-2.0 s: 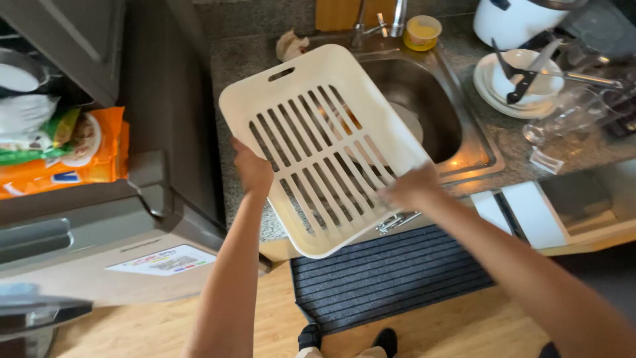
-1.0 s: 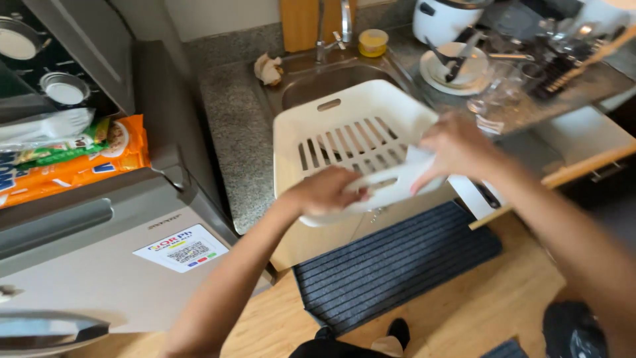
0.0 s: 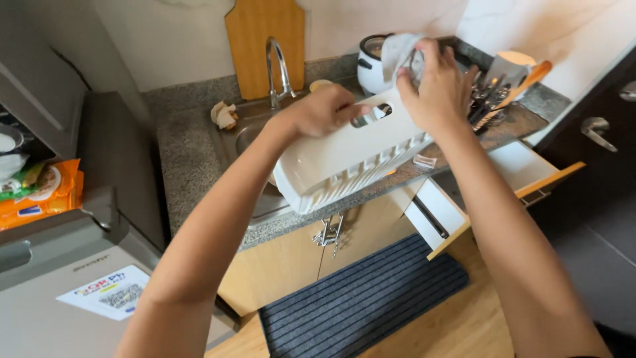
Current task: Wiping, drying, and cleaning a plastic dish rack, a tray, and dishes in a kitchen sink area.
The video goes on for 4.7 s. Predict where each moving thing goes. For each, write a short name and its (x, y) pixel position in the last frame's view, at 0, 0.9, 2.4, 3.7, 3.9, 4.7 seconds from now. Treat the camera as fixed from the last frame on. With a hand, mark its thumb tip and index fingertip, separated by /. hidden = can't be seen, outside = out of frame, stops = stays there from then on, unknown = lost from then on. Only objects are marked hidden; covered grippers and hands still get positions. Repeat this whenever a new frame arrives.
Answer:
white slotted plastic dish rack: (353, 156) (357, 139) (388, 141) (357, 153) (346, 152) (350, 158)
light grey wiping cloth: (401, 56) (388, 59) (324, 81) (427, 61) (408, 111) (413, 92)
left hand: (369, 112)/(343, 126) (300, 92)/(304, 129) (302, 94)/(311, 116) (401, 145)/(391, 64) (387, 160)/(366, 82) (319, 176)/(288, 115)
right hand: (404, 69)/(418, 48) (376, 60)/(381, 66) (324, 105)/(322, 96) (437, 67)/(423, 47) (421, 104)/(406, 99) (373, 91)/(381, 114)

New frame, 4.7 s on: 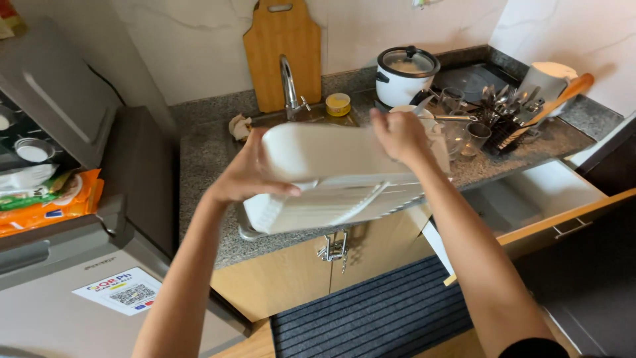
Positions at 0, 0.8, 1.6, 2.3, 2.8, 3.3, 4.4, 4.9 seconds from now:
white slotted plastic dish rack: (343, 177) (334, 174) (341, 170) (383, 145) (387, 161) (404, 161) (390, 166) (403, 165)
light grey wiping cloth: (412, 114) (336, 121) (411, 112) (464, 67) (368, 89) (318, 100) (473, 102) (488, 103)
left hand: (302, 193)/(282, 135) (323, 138)/(303, 150) (325, 133)/(306, 148) (310, 129)/(299, 153) (327, 107)/(343, 118) (324, 117)/(338, 133) (315, 107)/(336, 133) (318, 99)/(330, 108)
right hand: (372, 113)/(383, 134) (328, 134)/(330, 116) (412, 114)/(412, 116) (463, 55)/(452, 76) (375, 76)/(384, 107) (317, 96)/(333, 95) (467, 97)/(468, 90) (490, 84)/(490, 111)

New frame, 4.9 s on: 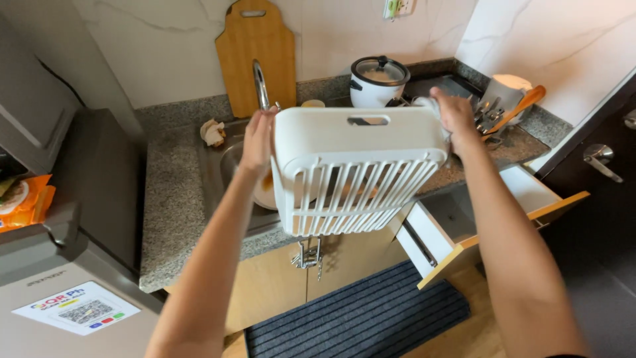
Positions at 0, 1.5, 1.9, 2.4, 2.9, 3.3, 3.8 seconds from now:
white slotted plastic dish rack: (356, 167) (346, 181) (342, 172) (334, 169) (347, 167) stops
light grey wiping cloth: (429, 107) (324, 139) (281, 137) (350, 128) (415, 129) (427, 121) (431, 124)
left hand: (268, 105)/(281, 113) (300, 199)/(277, 144) (292, 200)/(267, 151) (295, 197)/(271, 150) (296, 193)/(274, 149) (302, 193)/(277, 146) (296, 169)/(271, 139)
right hand: (429, 90)/(432, 115) (316, 124)/(332, 140) (283, 133)/(294, 141) (345, 127)/(355, 132) (411, 112)/(414, 127) (430, 109)/(419, 117) (421, 125)/(411, 132)

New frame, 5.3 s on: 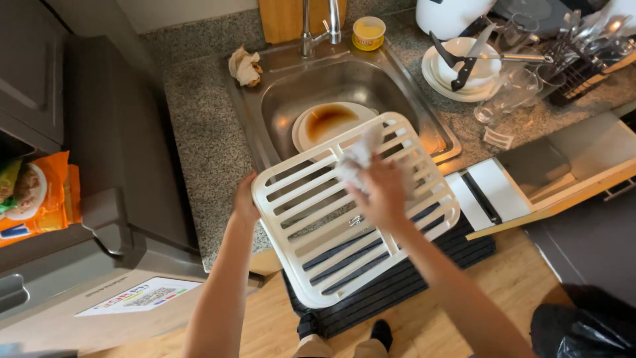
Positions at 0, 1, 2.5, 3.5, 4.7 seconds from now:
white slotted plastic dish rack: (353, 209) (343, 192) (349, 182) (350, 175) (346, 180)
light grey wiping cloth: (360, 164) (360, 184) (374, 192) (340, 241) (425, 188)
left hand: (254, 171)/(261, 172) (308, 178)/(263, 154) (312, 175)/(272, 159) (311, 172)/(269, 159) (307, 174)/(266, 163)
right hand: (347, 177)/(354, 166) (348, 205)/(354, 192) (362, 215)/(366, 198) (342, 270)/(337, 254) (429, 176)/(428, 168)

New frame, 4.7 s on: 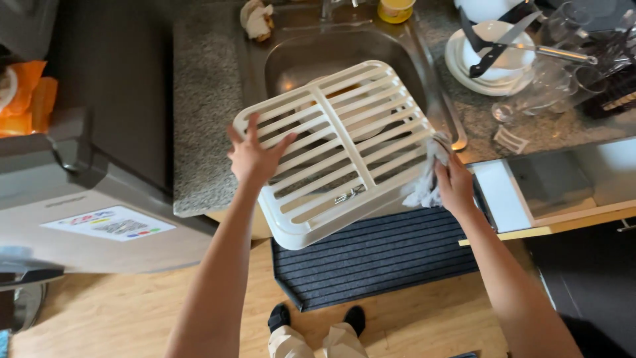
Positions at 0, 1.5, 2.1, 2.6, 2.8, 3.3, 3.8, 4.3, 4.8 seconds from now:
white slotted plastic dish rack: (340, 149) (338, 151) (337, 146) (332, 146) (322, 152) (326, 148) (329, 148) (329, 150) (329, 154)
light grey wiping cloth: (427, 177) (382, 189) (300, 220) (283, 214) (287, 216) (293, 212) (382, 181) (391, 167) (425, 159)
left hand: (297, 134)/(259, 115) (296, 133)/(256, 115) (290, 134)/(251, 115) (276, 140)/(254, 123) (273, 145)/(247, 124) (277, 152)/(250, 124) (278, 152)/(250, 118) (266, 118)/(230, 116) (265, 121)/(232, 122)
right hand: (434, 164)/(436, 155) (372, 160)/(380, 165) (267, 234)/(265, 223) (262, 229)/(263, 214) (273, 224)/(271, 212) (274, 216)/(285, 196) (382, 149)/(389, 148) (382, 149)/(385, 137) (417, 119)/(424, 118)

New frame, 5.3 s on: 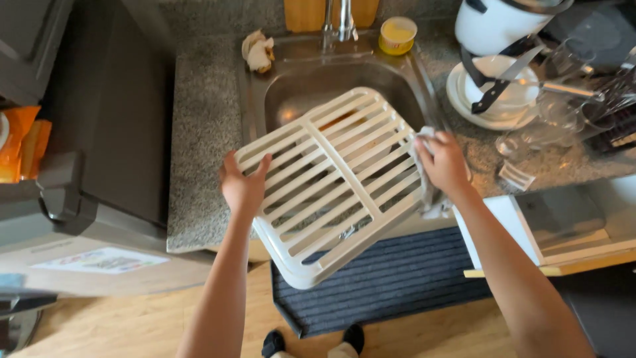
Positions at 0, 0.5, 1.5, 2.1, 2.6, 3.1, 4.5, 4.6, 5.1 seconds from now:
white slotted plastic dish rack: (338, 181) (333, 186) (336, 192) (333, 179) (336, 173) (324, 178) (325, 180) (328, 176) (328, 183)
light grey wiping cloth: (429, 174) (427, 182) (426, 179) (399, 194) (349, 219) (326, 234) (358, 197) (358, 198) (345, 212)
left hand: (273, 156)/(238, 154) (271, 155)/(237, 153) (275, 156)/(239, 152) (266, 148)/(233, 149) (271, 150)/(235, 151) (266, 163)/(238, 158) (264, 165)/(239, 159) (266, 161)/(239, 155) (257, 152)/(222, 149)
right hand: (415, 143)/(419, 139) (406, 151)/(415, 156) (387, 159)/(402, 168) (341, 181)/(350, 183) (282, 222)/(286, 220) (275, 237)/(256, 235) (367, 133)/(379, 129) (346, 149)/(351, 144) (331, 173)/(337, 162)

